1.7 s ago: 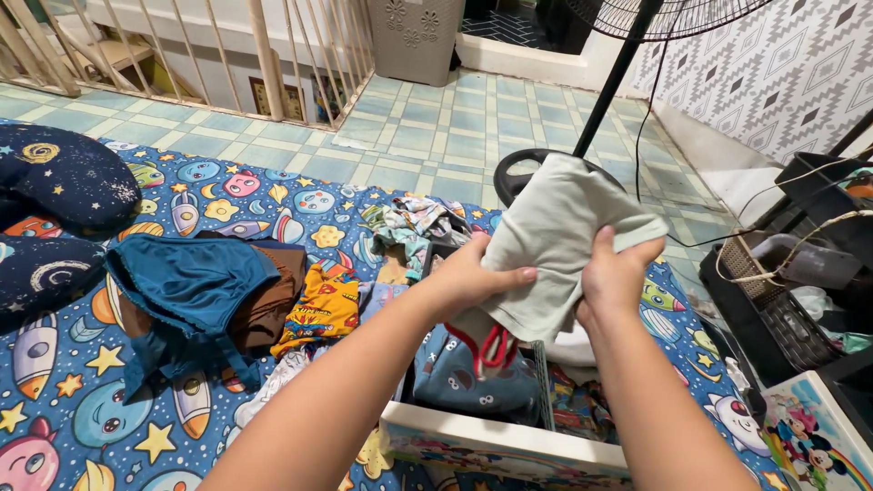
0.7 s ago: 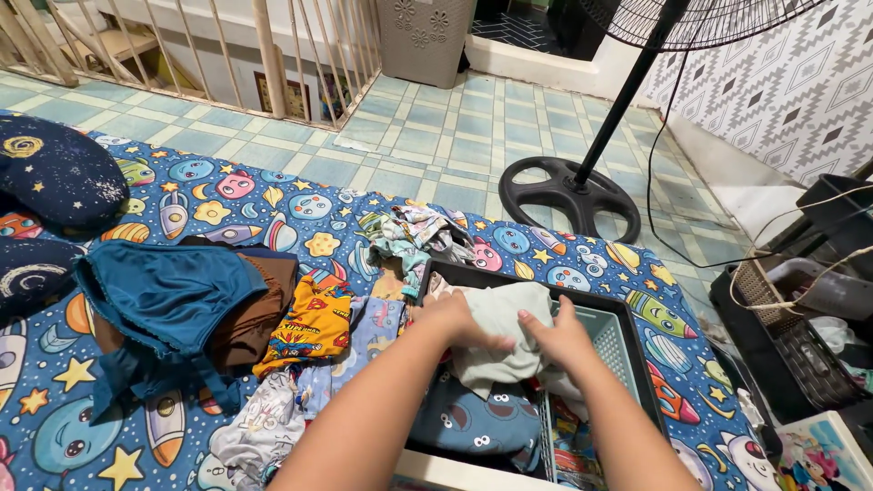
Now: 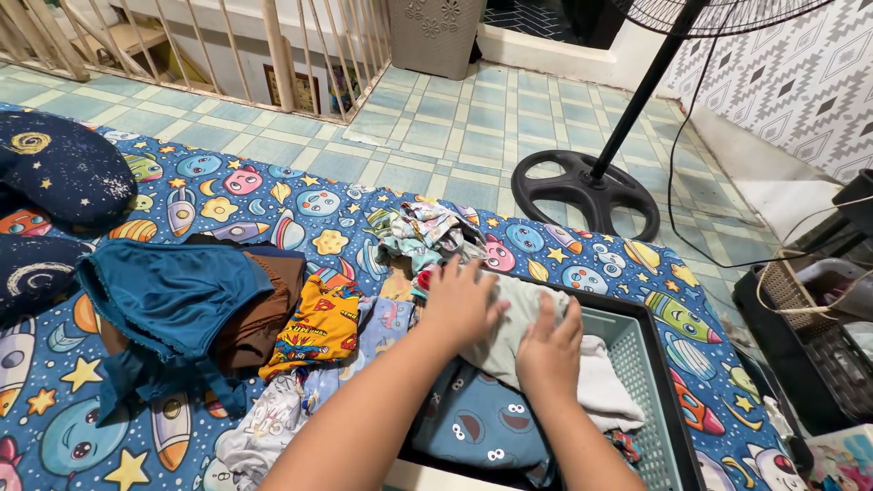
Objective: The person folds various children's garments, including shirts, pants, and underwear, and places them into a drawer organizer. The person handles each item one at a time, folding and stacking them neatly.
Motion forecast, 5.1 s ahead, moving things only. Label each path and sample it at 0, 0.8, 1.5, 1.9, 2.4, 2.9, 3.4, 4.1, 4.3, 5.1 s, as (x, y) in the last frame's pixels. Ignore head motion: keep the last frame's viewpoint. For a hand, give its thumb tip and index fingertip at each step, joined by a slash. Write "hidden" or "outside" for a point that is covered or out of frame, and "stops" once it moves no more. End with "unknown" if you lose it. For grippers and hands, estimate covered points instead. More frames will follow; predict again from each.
pale green folded garment: (513, 322) (498, 309) (482, 331) stops
orange printed garment: (316, 325) (316, 325) (334, 313) (391, 195) (407, 234) stops
blue vehicle-print pants with red cuffs: (374, 334) (374, 334) (374, 334) (374, 334) (371, 365) (391, 235) (649, 446) (773, 476) (727, 405) (625, 465)
left hand: (504, 305)/(493, 270) (485, 340)/(490, 312) (328, 337)/(329, 309) (397, 223)/(374, 171) (370, 349)/(353, 316) (415, 217)/(411, 196) (563, 226)/(585, 249) (657, 387)/(620, 337) (609, 340)/(585, 339) (576, 467)/(560, 435)
right hand: (531, 327)/(555, 294) (487, 335)/(505, 300) (506, 368)/(521, 315) (503, 364)/(522, 314) (506, 362)/(524, 311) (503, 368)/(521, 315) (610, 387)/(604, 331) (711, 422)/(731, 359) (690, 415)/(699, 391) (608, 476)/(592, 441)

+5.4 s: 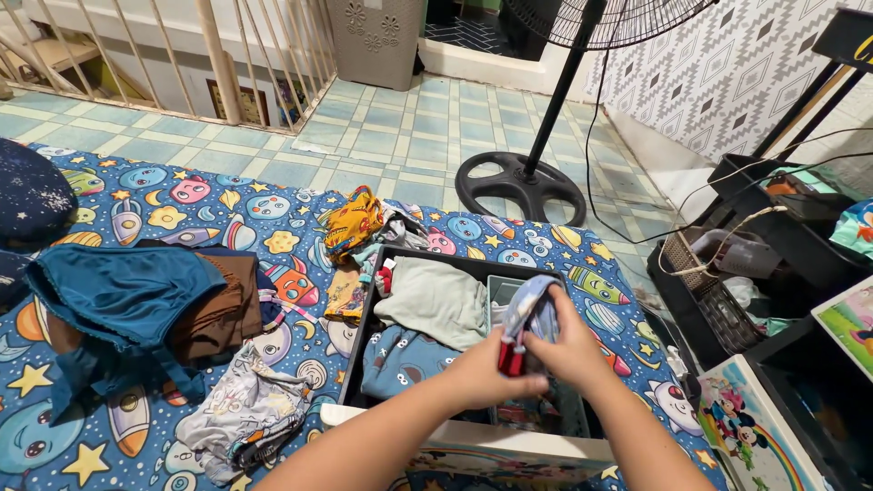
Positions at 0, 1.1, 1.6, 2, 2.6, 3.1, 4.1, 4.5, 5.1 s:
blue vehicle-print pants with red cuffs: (529, 321) (493, 319) (472, 342) (478, 349) (475, 351) (479, 316) (468, 319) stops
left hand: (533, 378)/(516, 339) (468, 324)/(438, 316) (469, 316)/(488, 331) (473, 341)/(453, 318) (472, 299)/(465, 297) (495, 338)/(487, 321) (462, 350)/(457, 328) (463, 306)/(469, 294) (468, 344)/(465, 325)
right hand: (530, 337)/(549, 289) (538, 299)/(533, 269) (477, 336)/(485, 335) (489, 339)/(480, 334) (502, 342)/(494, 328) (500, 300)/(480, 305) (482, 327)/(477, 326) (464, 325)/(450, 325) (482, 332)/(475, 320)

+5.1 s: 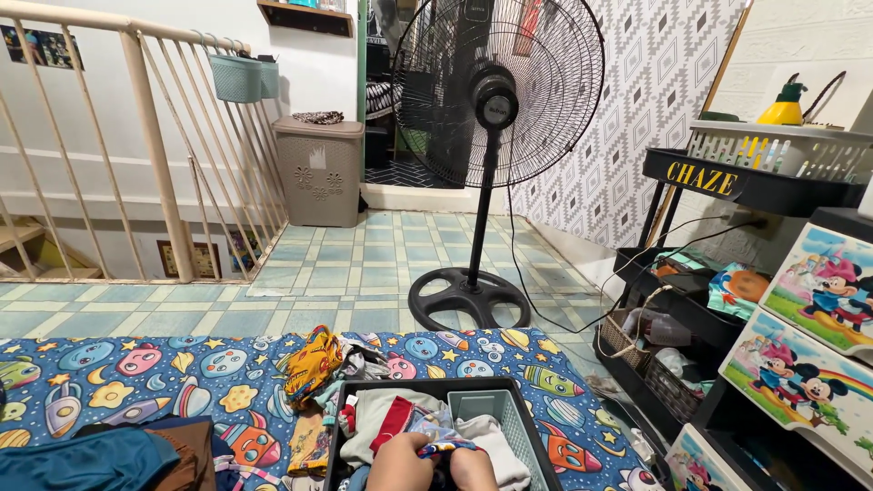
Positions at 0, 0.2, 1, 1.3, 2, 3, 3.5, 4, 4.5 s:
blue vehicle-print pants with red cuffs: (426, 432) (429, 434) (466, 386) (466, 384) (462, 404) (475, 400) (432, 443) (416, 413) (428, 441)
left hand: (434, 459)/(429, 439) (433, 449)/(434, 436) (466, 409)/(468, 416) (462, 394)/(457, 394) (447, 364)/(454, 345) (479, 434)/(482, 403) (410, 383)/(417, 375) (346, 362)/(351, 369) (419, 356)/(413, 342)
right hand: (450, 443)/(442, 431) (451, 439)/(443, 428) (489, 336)/(470, 330) (463, 338)/(442, 343) (458, 364)/(445, 375) (466, 358)/(450, 351) (426, 426)/(409, 422) (567, 364)/(554, 358) (465, 416)/(449, 414)

